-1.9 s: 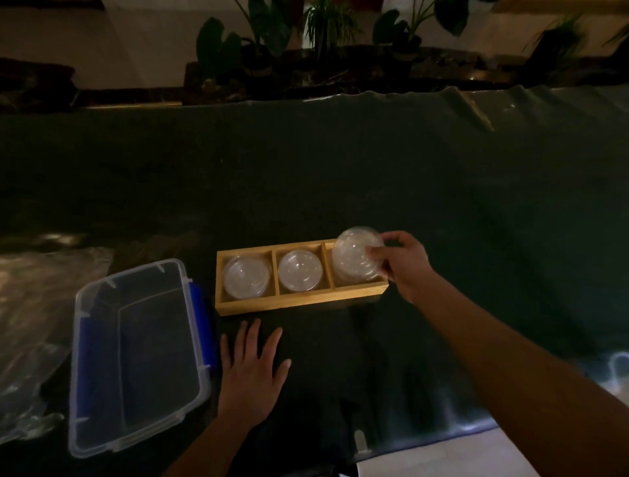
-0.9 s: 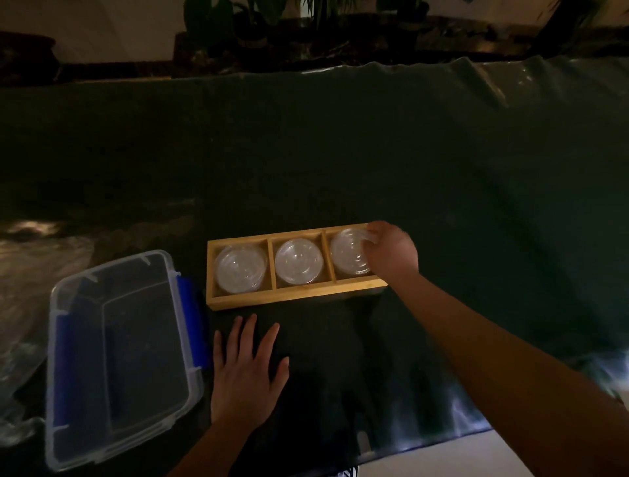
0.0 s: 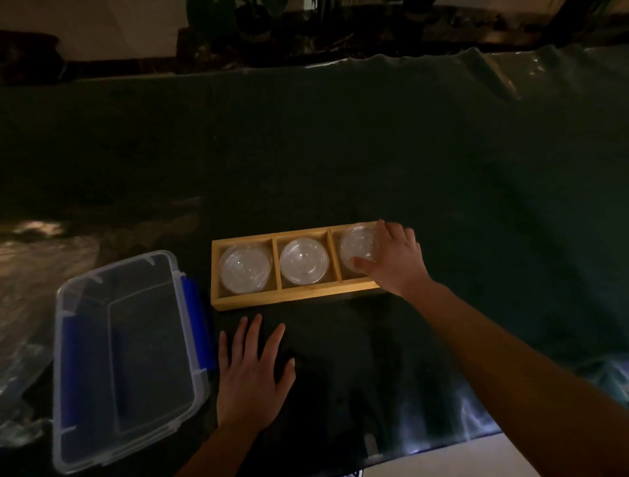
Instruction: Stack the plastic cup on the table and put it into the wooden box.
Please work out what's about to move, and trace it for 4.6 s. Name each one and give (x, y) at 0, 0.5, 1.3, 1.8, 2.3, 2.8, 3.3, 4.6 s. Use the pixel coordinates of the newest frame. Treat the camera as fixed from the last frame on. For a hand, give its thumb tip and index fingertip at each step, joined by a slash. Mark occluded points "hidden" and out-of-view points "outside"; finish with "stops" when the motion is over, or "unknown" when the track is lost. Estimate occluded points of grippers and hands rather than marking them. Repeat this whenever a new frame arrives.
small clear plastic cup: hidden hidden hidden (353, 241) (340, 231) (321, 216) hidden (298, 256)
left hand: (291, 362)/(278, 331) (290, 361)/(277, 330) (288, 358)/(279, 320) (288, 360)/(278, 321) (286, 363)/(276, 326) (288, 367)/(277, 330) (291, 378)/(280, 337) (289, 361)/(281, 325)
right hand: (349, 260)/(380, 219) (345, 270)/(375, 227) (344, 276)/(347, 230) (354, 268)/(365, 237) (355, 266)/(365, 231) (314, 230)/(320, 206) (308, 219)/(321, 211) (284, 281)/(286, 232)

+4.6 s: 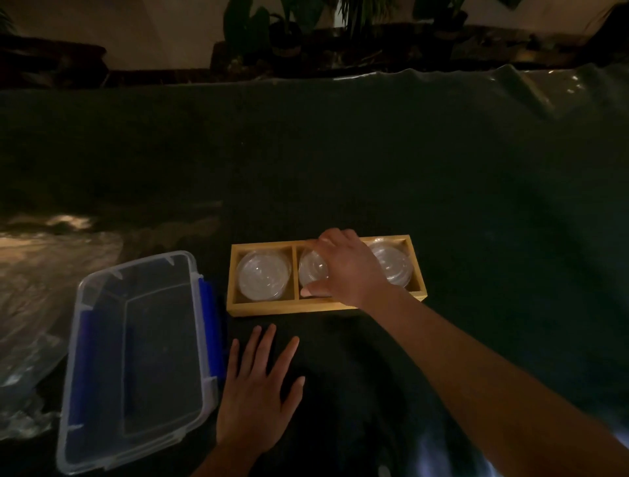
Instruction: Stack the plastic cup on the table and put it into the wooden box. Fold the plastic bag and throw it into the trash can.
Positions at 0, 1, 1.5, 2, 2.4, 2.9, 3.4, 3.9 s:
clear plastic cup stack: (391, 265) (386, 265) (384, 265) (379, 268) (381, 266) stops
clear plastic bag: (44, 320) (44, 320) (44, 320) (44, 320) (44, 320) (44, 320) (113, 302) (120, 319)
left hand: (301, 377)/(295, 337) (301, 377)/(294, 338) (300, 376)/(292, 338) (289, 346)/(292, 315) (192, 317)/(177, 259) outside outside outside
right hand: (302, 291)/(307, 241) (401, 284)/(409, 259) (399, 281)/(405, 253) (382, 279)/(384, 245) (315, 266)/(313, 215) (72, 278)/(58, 216) outside outside

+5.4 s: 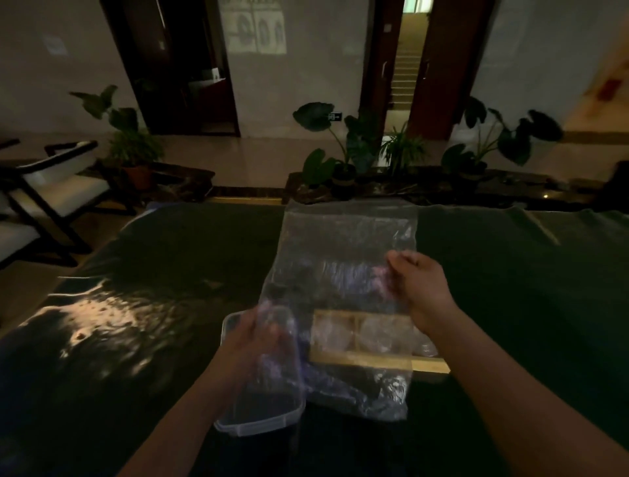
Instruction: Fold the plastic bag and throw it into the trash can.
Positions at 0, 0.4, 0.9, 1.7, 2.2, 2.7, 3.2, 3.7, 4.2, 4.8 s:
clear plastic bag: (339, 307) (360, 308) (364, 300) (385, 315) (377, 346) (356, 303) (366, 292) (362, 322) (359, 314) (368, 312)
left hand: (283, 324)/(280, 310) (289, 344)/(288, 326) (314, 286)/(316, 279) (328, 299)/(338, 295) (307, 293)/(323, 298) (316, 288)/(288, 241) (327, 320)/(311, 288) (351, 321)/(351, 299) (327, 300)/(335, 291) (321, 301)/(336, 286)
right hand: (388, 257)/(382, 262) (425, 258)/(415, 263) (431, 292)/(424, 286) (458, 307)/(448, 294) (452, 306)/(445, 306) (439, 315)/(434, 302) (451, 303)/(445, 290) (436, 274)/(444, 254) (419, 311)/(415, 303) (424, 310)/(415, 290)

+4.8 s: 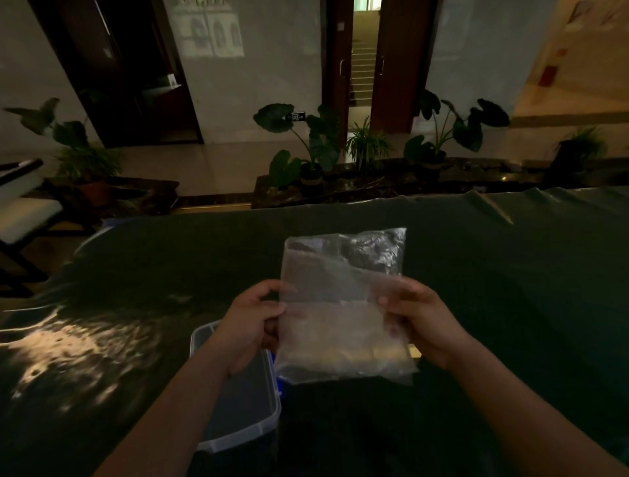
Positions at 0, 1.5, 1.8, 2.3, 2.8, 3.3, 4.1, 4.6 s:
clear plastic bag: (343, 308) (340, 323) (338, 331) (345, 313) (339, 320) (347, 313) (352, 334) (340, 319)
left hand: (283, 303)/(295, 287) (293, 311)/(255, 277) (325, 329)/(327, 310) (330, 317)/(323, 300) (306, 298)/(312, 294) (314, 317)/(319, 296) (334, 335)/(331, 308) (330, 334)/(302, 278)
right hand: (382, 301)/(371, 282) (388, 301)/(376, 287) (379, 292)/(368, 277) (377, 312)/(371, 302) (380, 306)/(373, 296) (370, 315)/(366, 295) (385, 316)/(372, 298) (365, 330)/(365, 319)

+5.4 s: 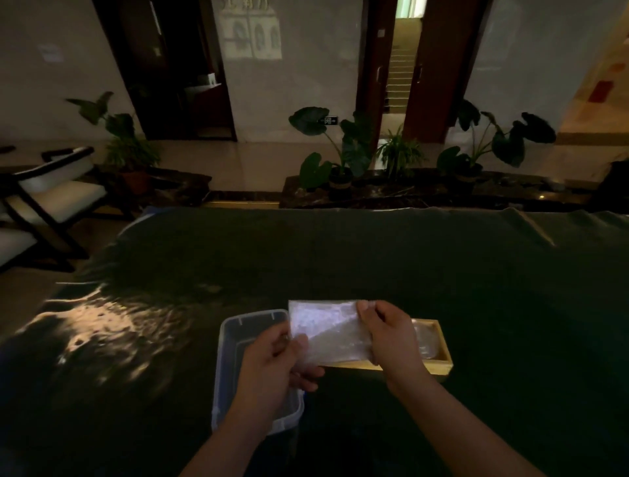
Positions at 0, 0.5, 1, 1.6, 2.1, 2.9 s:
clear plastic bag: (330, 331) (192, 364) outside outside outside outside
left hand: (303, 336)/(303, 326) (159, 398)/(168, 397) outside outside outside outside
right hand: (361, 299)/(355, 311) (223, 356)/(223, 330) (124, 441)/(118, 429) outside outside outside/(69, 475)

